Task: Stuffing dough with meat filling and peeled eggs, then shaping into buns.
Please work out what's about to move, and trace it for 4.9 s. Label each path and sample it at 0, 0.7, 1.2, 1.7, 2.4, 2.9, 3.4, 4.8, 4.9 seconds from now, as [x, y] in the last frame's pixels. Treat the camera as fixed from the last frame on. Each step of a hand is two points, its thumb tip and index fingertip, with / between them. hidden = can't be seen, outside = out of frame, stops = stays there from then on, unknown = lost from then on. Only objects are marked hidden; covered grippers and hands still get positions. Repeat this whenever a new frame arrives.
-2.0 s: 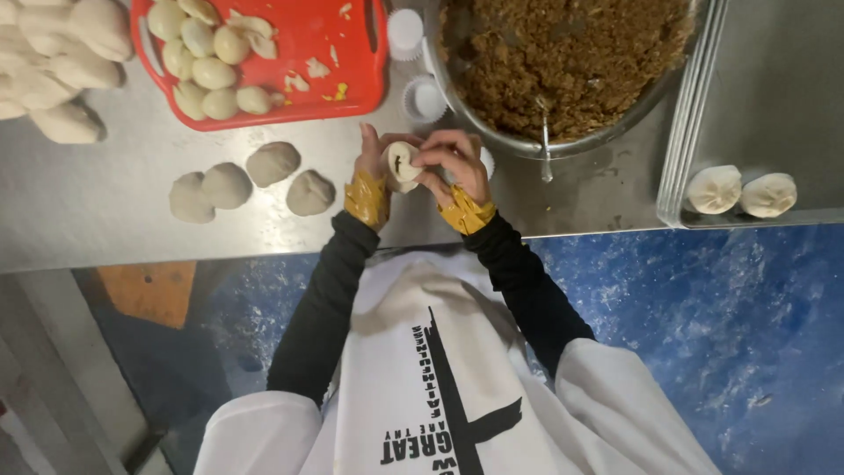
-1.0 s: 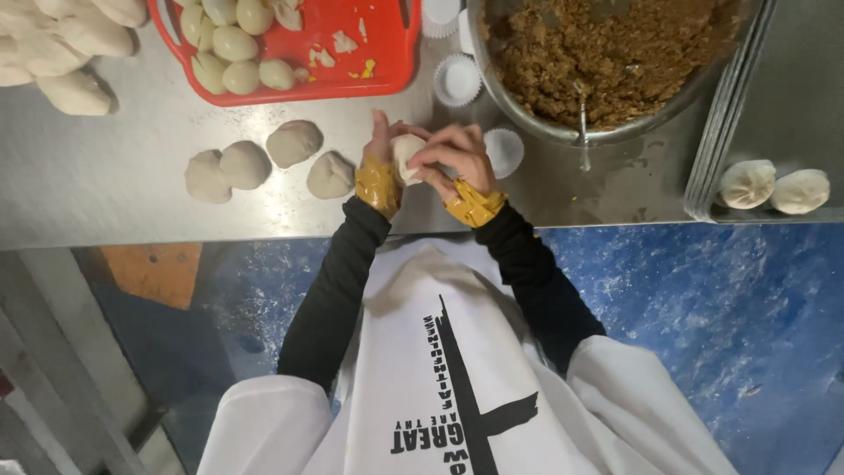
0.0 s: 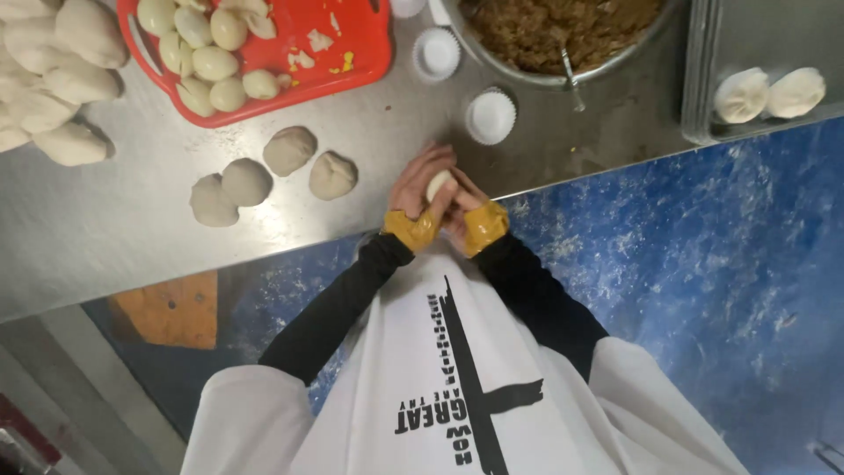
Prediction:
pleated white bun: [440, 186] [452, 137] [385, 149] [405, 143] [550, 161] [820, 101] outside [828, 113] [828, 113]
white paper cup liners: [491, 116] [491, 116] [346, 164] [355, 151] [443, 143] [483, 170] [472, 162] [469, 151] [469, 151]
piece of white dough: [332, 174] [332, 174] [332, 174] [332, 174] [332, 174] [332, 174] [332, 174] [297, 208] [309, 191]
left hand: [448, 180]/[444, 160] [366, 177]/[368, 156] [358, 152]/[353, 124] [368, 141]/[355, 118] [417, 152]/[401, 116] [443, 161]/[442, 153] [440, 160]/[422, 152] [271, 213]/[285, 177] [276, 187]/[293, 160]
right hand: [461, 178]/[445, 163] [447, 145]/[452, 118] [409, 136]/[398, 121] [437, 132]/[420, 119] [582, 159]/[559, 144] [825, 107]/[835, 97] [816, 109]/[843, 93] [292, 233]/[261, 202] [315, 204]/[300, 155]

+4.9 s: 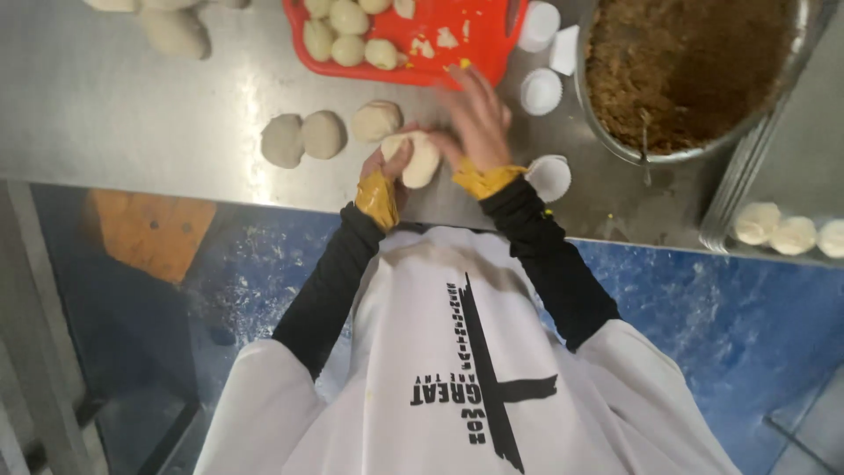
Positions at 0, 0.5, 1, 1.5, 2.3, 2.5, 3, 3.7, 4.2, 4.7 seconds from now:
piece of white dough: [413, 158] [469, 153] [506, 137] [499, 145] [518, 142] [520, 157] [528, 152] [554, 140] [569, 136] [568, 137]
metal spoon: [645, 148] [645, 148] [645, 148] [645, 148] [645, 148] [645, 148] [645, 148] [693, 54] [639, 107] [634, 136]
left hand: [404, 143]/[415, 126] [439, 123]/[482, 121] [507, 128]/[521, 106] [512, 142]/[517, 121] [522, 143]/[530, 104] [529, 149]/[539, 122] [524, 147]/[523, 143] [561, 141]/[558, 122] [576, 143]/[575, 126] [575, 146]/[575, 127]
right hand: [425, 170]/[433, 123] [473, 209]/[475, 130] [520, 227]/[526, 134] [498, 202]/[524, 121] [529, 153]/[538, 128] [536, 160]/[549, 143] [612, 155]/[658, 137] [728, 62]/[729, 48] [649, 123]/[647, 102] [641, 147]/[635, 132]

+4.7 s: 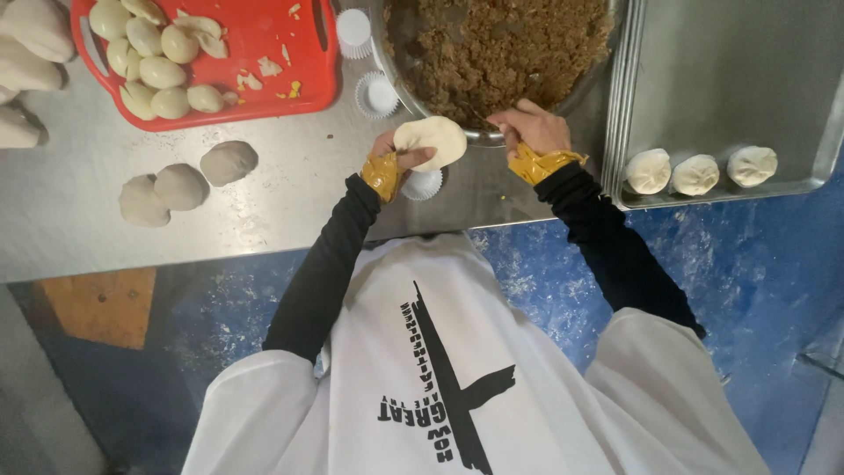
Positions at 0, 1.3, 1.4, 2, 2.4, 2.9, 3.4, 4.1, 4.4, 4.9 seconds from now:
piece of white dough: [430, 142] [399, 124] [406, 126] stops
metal spoon: [491, 125] [505, 60] [502, 62] [484, 71] [483, 91] [519, 81] [529, 114] [535, 101] [560, 87] [566, 86]
left hand: [430, 153]/[433, 130] [401, 132]/[398, 107] [407, 137]/[403, 117] [408, 136]/[404, 106] [409, 135]/[404, 102] [409, 135]/[406, 104] [410, 131]/[404, 104] [413, 139]/[408, 105] [408, 138]/[405, 102] [406, 133]/[402, 101]
right hand: [503, 134]/[491, 120] [523, 76]/[517, 52] [528, 64]/[524, 43] [496, 90]/[492, 69] [504, 103]/[494, 92] [544, 101]/[535, 82] [543, 144]/[550, 137] [563, 108]/[558, 103] [582, 115]/[591, 99] [602, 110]/[599, 103]

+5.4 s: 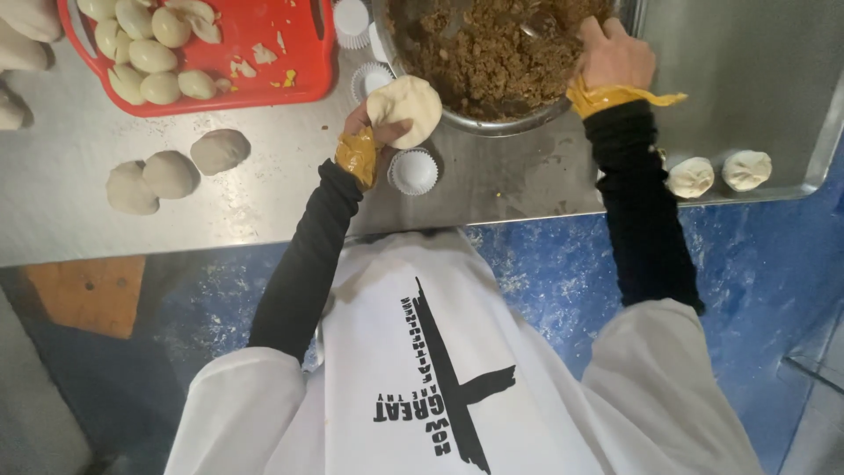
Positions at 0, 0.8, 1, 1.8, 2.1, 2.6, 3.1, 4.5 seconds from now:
piece of white dough: [404, 111] [406, 110] [406, 110] [407, 108] [404, 109] [415, 102] [468, 59] [418, 83]
metal spoon: [554, 34] [520, 68] [515, 77] [511, 109] [508, 113] [527, 91] [514, 58] [482, 92]
left hand: [407, 128]/[404, 91] [411, 125]/[406, 93] [410, 124]/[406, 93] [410, 122]/[406, 88] [408, 123]/[402, 92] [415, 111]/[411, 85] [455, 30]/[468, 27] [408, 81]/[416, 62]
right hand: [581, 52]/[589, 34] [541, 83]/[534, 66] [534, 87]/[533, 75] [536, 137]/[529, 112] [539, 120]/[530, 112] [563, 93]/[550, 89] [540, 87]/[534, 72] [494, 131]/[497, 118]

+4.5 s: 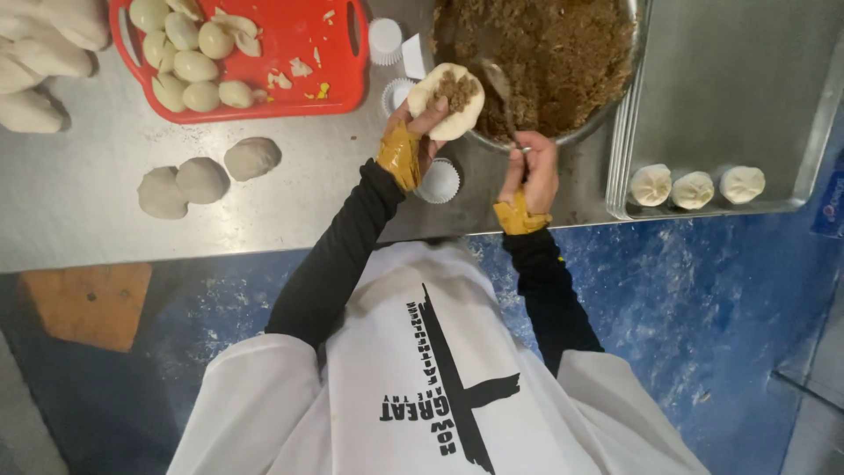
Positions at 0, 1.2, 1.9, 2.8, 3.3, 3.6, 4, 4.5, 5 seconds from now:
piece of white dough: [447, 102] [428, 111] [447, 108] [423, 117] [309, 194] [227, 229] [200, 212] [203, 205] [219, 211]
metal spoon: [508, 112] [535, 76] [544, 88] [535, 121] [553, 137] stops
boiled egg white slice: outside outside outside outside outside outside [187, 47] [160, 206] [184, 217]
left hand: [440, 100]/[445, 82] [424, 117]/[424, 93] [433, 96]/[445, 86] [408, 114]/[420, 93] [305, 203]/[305, 168] [223, 241]/[218, 205] [195, 222]/[192, 190] [207, 200]/[221, 174] [223, 202]/[235, 171]
right hand: [518, 149]/[522, 136] [562, 85]/[556, 75] [584, 101]/[570, 91] [557, 154]/[551, 138] [405, 126]/[406, 112] outside [199, 36]/[196, 16] [190, 195]/[171, 189] [213, 206]/[193, 204]

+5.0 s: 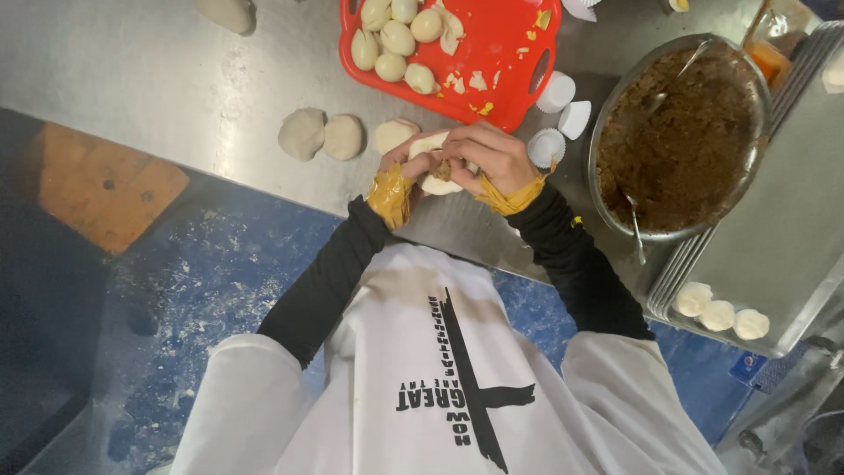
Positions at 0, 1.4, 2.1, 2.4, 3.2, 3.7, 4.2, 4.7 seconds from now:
piece of white dough: [437, 164] [417, 150] [415, 132] [425, 140] [460, 158] [464, 157] [455, 165] [468, 134]
boiled egg white slice: [439, 157] [420, 151] [414, 129] [418, 139] hidden hidden hidden hidden
boiled egg piece with yolk: [543, 18] [541, 15] [433, 121] [431, 140] [459, 157] [460, 154] [461, 150] [462, 147]
left hand: [433, 157]/[448, 136] [406, 142]/[418, 124] [420, 138]/[421, 105] [430, 148]/[428, 110] [464, 166]/[464, 133] [469, 156]/[469, 131] [454, 165]/[467, 139] [454, 135]/[460, 108]
right hand: [454, 159]/[448, 150] [548, 6]/outside [433, 126]/[442, 109] [449, 146]/[442, 128] [485, 169]/[495, 141] [490, 160]/[496, 139] [469, 170]/[467, 144] [483, 163]/[490, 146]

